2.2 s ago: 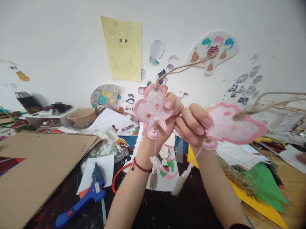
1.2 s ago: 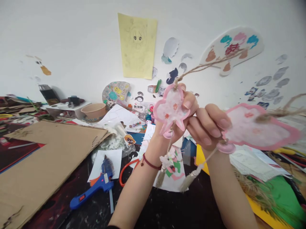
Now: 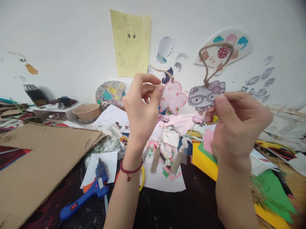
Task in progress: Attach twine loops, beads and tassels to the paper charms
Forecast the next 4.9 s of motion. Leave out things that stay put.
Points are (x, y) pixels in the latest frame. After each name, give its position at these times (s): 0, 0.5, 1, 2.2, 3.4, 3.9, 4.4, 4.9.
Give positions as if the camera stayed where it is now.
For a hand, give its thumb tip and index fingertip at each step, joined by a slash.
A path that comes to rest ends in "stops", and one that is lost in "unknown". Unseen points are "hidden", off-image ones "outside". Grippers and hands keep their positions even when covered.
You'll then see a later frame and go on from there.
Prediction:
pink butterfly-shaped paper charm with twine, bead and tassel: (173, 98) (172, 100) (157, 122) (153, 135) stops
Hello Kitty paper charm with twine, bead and tassel: (206, 97) (215, 85) (197, 90) (189, 94) (190, 93) (187, 94) (191, 92) (190, 93)
left hand: (166, 85)/(160, 86) (164, 88)/(162, 88) (155, 113)/(160, 112) (185, 108)/(183, 111) (182, 114)/(183, 106) (187, 109)/(179, 112) (184, 109)/(182, 107) (177, 113)/(177, 107)
right hand: (213, 98)/(214, 101) (215, 95)/(217, 96) (199, 97)/(201, 98) (192, 98)/(196, 101) stops

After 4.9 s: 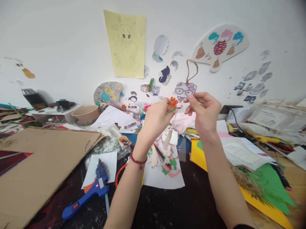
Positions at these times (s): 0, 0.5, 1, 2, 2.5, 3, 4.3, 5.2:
Hello Kitty paper charm with twine, bead and tassel: (185, 91) (180, 94) (186, 88) (206, 128) hidden hidden (195, 133) (195, 133)
left hand: (174, 111)/(173, 106) (176, 97)/(175, 101) (165, 94)/(165, 92) outside (172, 209)/(174, 219) (169, 219)/outside unknown
right hand: (188, 95)/(191, 98) (183, 98)/(187, 100) (189, 93)/(192, 96) (211, 127)/(208, 127) unknown

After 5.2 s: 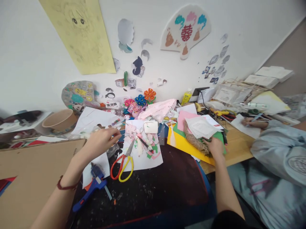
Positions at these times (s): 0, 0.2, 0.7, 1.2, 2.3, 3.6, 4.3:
green cartoon character charm with twine, green bead and tassel: (210, 145) (207, 142) (223, 139) (192, 121) (157, 95) (172, 107) (155, 97)
left hand: (120, 135)/(118, 139) (118, 138)/(117, 142) (127, 142)/(126, 147) (169, 140)/(181, 147) (156, 93)/(170, 94) (166, 105)/(167, 105) (149, 99)/(149, 103)
right hand: (206, 136)/(210, 134) (204, 136)/(207, 134) (221, 130)/(221, 129) (191, 111)/(190, 111) (162, 105)/(163, 109) unknown

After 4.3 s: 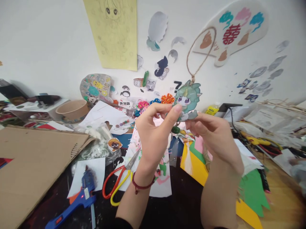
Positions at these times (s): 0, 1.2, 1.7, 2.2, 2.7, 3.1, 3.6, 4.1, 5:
green cartoon character charm with twine, green bead and tassel: (186, 104) (168, 110) (156, 114) (153, 116) (164, 111) (188, 108) (184, 105) (184, 106) (212, 101)
left hand: (180, 106)/(177, 111) (176, 97)/(178, 112) (164, 99)/(177, 111) (155, 104)/(168, 115) (171, 102)/(178, 114) (175, 102)/(178, 115) (170, 101)/(174, 107) (172, 102)/(175, 106) (191, 119)/(184, 116)
right hand: (193, 122)/(183, 121) (171, 142)/(173, 141) (169, 145)/(172, 149) (169, 148)/(174, 158) (170, 145)/(175, 153) (179, 136)/(185, 143) (174, 135)/(177, 140) (177, 128)/(178, 116) (205, 111)/(202, 119)

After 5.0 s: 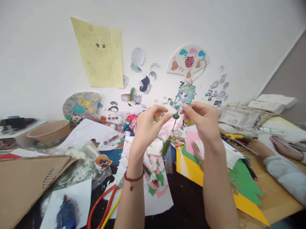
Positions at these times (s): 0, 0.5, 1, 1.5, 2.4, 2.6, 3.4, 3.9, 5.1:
green cartoon character charm with twine, green bead and tassel: (185, 97) (185, 97) (186, 96) (185, 96) (183, 100) (179, 103) (183, 120) (184, 122) (190, 128)
left hand: (174, 114)/(168, 114) (178, 113)/(178, 113) (180, 112)/(178, 115) (176, 109)/(174, 114) (170, 97)/(172, 113) (168, 93)/(168, 118) (184, 117)/(171, 119) (177, 110)/(171, 120) (177, 117)/(176, 120)
right hand: (182, 105)/(182, 113) (182, 104)/(181, 113) (186, 104)/(183, 114) (180, 110)/(180, 109) (190, 104)/(192, 97) (179, 113)/(180, 101) (184, 114)/(178, 118) (179, 120)/(173, 117) (182, 117)/(183, 121)

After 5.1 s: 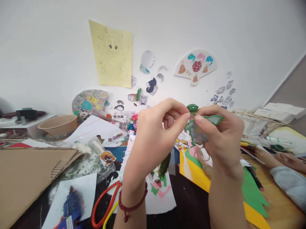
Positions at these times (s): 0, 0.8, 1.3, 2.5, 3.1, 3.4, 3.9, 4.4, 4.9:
green cartoon character charm with twine, green bead and tassel: (202, 127) (203, 129) (203, 131) (196, 127) (205, 125) (200, 128) (190, 121) (196, 125) (190, 128)
left hand: (190, 116)/(189, 118) (191, 116)/(191, 119) (182, 115)/(186, 119) (176, 114)/(179, 118) (179, 115)/(184, 118) (177, 116)/(178, 127) (179, 117)/(180, 125) (178, 123)/(181, 124) (176, 125)/(178, 125)
right hand: (194, 116)/(194, 120) (193, 117)/(194, 122) (192, 116)/(193, 121) (187, 118)/(183, 123) (190, 118)/(191, 123) (190, 119)/(187, 125) (187, 119)/(181, 124) (187, 119)/(184, 120) (192, 120)/(183, 116)

